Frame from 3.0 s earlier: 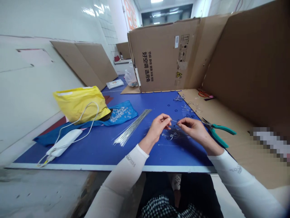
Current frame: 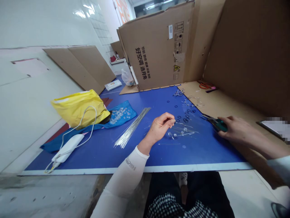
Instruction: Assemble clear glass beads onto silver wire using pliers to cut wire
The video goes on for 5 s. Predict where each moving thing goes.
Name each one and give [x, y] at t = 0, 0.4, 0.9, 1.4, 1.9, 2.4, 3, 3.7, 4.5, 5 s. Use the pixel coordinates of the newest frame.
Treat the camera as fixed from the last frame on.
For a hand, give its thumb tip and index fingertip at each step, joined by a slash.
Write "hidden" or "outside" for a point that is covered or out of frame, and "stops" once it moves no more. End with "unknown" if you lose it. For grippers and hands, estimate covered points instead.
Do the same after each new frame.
green-handled needle-nose pliers: [218, 124] [212, 131] [211, 138] [210, 141] [209, 141] [207, 142] [209, 143] [203, 143] [208, 145] [209, 147]
silver wire loop with clear beads: [179, 130] [177, 134] [178, 140] [177, 143] [176, 144] [179, 140] [178, 143] [178, 141] [178, 144] [177, 146]
left hand: [176, 120]/[174, 124] [179, 124]/[177, 128] [180, 129]/[178, 133] [182, 133]/[179, 135] [182, 134]/[179, 136] [180, 129]/[178, 131] [182, 133]/[179, 135] [181, 130]/[179, 132] [182, 134]/[180, 136] [183, 136]/[181, 138]
right hand: [218, 126]/[217, 119] [210, 136]/[205, 124] [211, 146]/[203, 133] [211, 148]/[202, 136] [209, 149]/[200, 138] [208, 148]/[203, 139] [209, 149]/[201, 138] [205, 151]/[199, 141] [209, 152]/[201, 141] [209, 153]/[201, 143]

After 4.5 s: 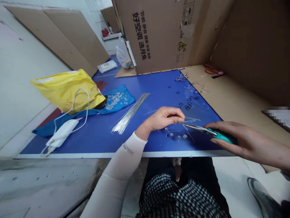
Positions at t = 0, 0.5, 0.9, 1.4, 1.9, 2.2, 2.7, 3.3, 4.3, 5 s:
green-handled needle-nose pliers: [214, 133] [214, 135] [208, 136] [205, 135] [213, 115] [219, 114] stops
silver wire loop with clear beads: [179, 131] [178, 133] [181, 128] [180, 127] [181, 125] [181, 122] [180, 124] [183, 127] stops
left hand: [186, 121]/[182, 123] [186, 124]/[183, 125] [186, 118]/[182, 120] [185, 115]/[181, 118] [184, 113]/[181, 115] [181, 106]/[178, 111] [181, 108]/[179, 111] [184, 112]/[181, 116] [182, 109]/[178, 112] [183, 114]/[180, 117]
right hand: [213, 140]/[203, 129] [212, 141]/[203, 130] [206, 141]/[198, 132] [204, 139]/[196, 131] [208, 119]/[210, 110] [195, 121]/[191, 116] [192, 114]/[188, 118] [191, 117]/[187, 119] [190, 114]/[185, 115] [184, 118]/[181, 118]

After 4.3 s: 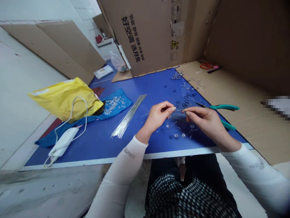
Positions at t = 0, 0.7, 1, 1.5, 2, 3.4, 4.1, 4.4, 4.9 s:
silver wire loop with clear beads: [179, 126] [179, 128] [178, 126] [178, 120] [176, 120] [180, 121] [177, 125] stops
right hand: [186, 112]/[182, 113] [180, 117]/[178, 117] [182, 111]/[181, 115] [186, 107]/[185, 110] [185, 108]/[184, 110] [187, 109]/[185, 112] [184, 109]/[178, 112] [183, 111]/[182, 111] [184, 113]/[183, 114]

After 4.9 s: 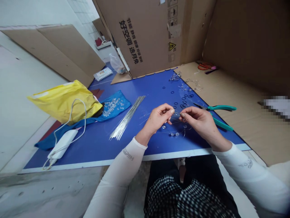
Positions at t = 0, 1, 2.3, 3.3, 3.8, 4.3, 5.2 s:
silver wire loop with clear beads: [175, 127] [177, 127] [178, 129] [178, 129] [177, 129] [179, 131] [181, 131]
left hand: [176, 110]/[173, 113] [178, 113]/[175, 115] [178, 113]/[179, 116] [178, 112]/[177, 115] [179, 113]/[177, 115] [180, 115]/[180, 115] [181, 121]/[183, 121]

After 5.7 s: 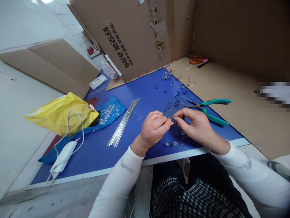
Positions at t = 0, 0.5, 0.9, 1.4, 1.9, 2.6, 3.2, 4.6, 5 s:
silver wire loop with clear beads: [174, 134] [173, 134] [173, 135] [171, 134] [169, 134] stops
left hand: [172, 125]/[173, 124] [171, 124]/[173, 123] [170, 124]/[173, 124] [169, 117]/[169, 118] [168, 114]/[166, 116] [165, 113]/[165, 120] [167, 115]/[165, 122] [164, 112]/[166, 118] [165, 113]/[166, 119]
right hand: [176, 118]/[173, 120] [176, 118]/[173, 120] [176, 117]/[173, 120] [174, 117]/[173, 120] [172, 120]/[172, 122] [170, 118]/[172, 120] [176, 117]/[175, 119] [173, 118]/[173, 118] [173, 113]/[176, 117]

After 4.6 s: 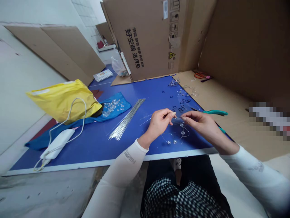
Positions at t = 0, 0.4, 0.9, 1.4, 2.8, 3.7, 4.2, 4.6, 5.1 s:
green-handled needle-nose pliers: [208, 113] [208, 113] [208, 113] [208, 113] [208, 113] [212, 117] [193, 115] [197, 112] [198, 112]
left hand: [176, 112]/[176, 118] [177, 113]/[175, 119] [177, 114]/[176, 120] [176, 114]/[178, 118] [178, 113]/[176, 117] [173, 111]/[173, 115] [177, 115]/[176, 120] [179, 117]/[177, 122] [179, 117]/[177, 122]
right hand: [183, 118]/[181, 119] [184, 115]/[185, 118] [185, 115]/[184, 118] [185, 115]/[185, 117] [187, 115]/[185, 116] [208, 123]/[208, 115] [186, 120]/[186, 119] [187, 118]/[190, 118] [188, 118]/[189, 117]

